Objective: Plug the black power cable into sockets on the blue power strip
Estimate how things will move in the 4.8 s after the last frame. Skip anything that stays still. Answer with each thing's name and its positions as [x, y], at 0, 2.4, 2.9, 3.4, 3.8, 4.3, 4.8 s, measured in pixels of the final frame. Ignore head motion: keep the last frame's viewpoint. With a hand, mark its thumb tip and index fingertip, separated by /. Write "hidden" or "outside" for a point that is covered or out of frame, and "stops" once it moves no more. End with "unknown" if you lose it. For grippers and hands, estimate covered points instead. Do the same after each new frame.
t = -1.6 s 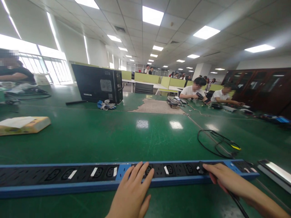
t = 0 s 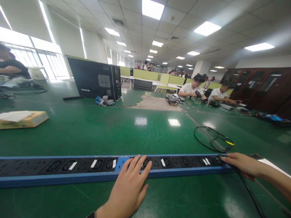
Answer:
black power cable with plug: [224, 160] hidden [221, 160] [235, 151] [230, 158] [227, 158] [227, 160]

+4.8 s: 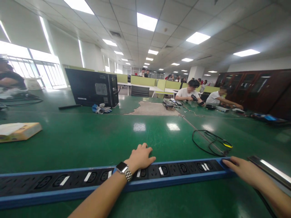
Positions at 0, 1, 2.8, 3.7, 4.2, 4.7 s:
black power cable with plug: [227, 163] [227, 163] [227, 164] [219, 163] [220, 165] [213, 163]
left hand: [155, 158]/[152, 152] [159, 168]/[155, 164] [160, 187]/[157, 163] stops
right hand: [223, 160]/[226, 166] [224, 160]/[225, 165] [224, 159]/[228, 166] [217, 158]/[221, 168] [216, 162]/[220, 170] [212, 159]/[221, 171]

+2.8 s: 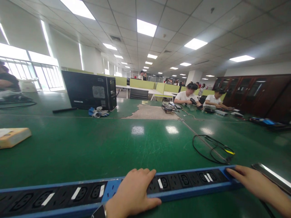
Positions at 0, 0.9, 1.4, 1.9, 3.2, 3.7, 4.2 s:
black power cable with plug: [231, 173] [223, 173] [224, 174] [217, 173] [198, 176] stops
right hand: [228, 168]/[232, 176] [221, 167]/[226, 178] [219, 171]/[224, 180] [216, 169]/[226, 183] [195, 169]/[194, 173] [195, 172]/[194, 175] [194, 171]/[193, 175]

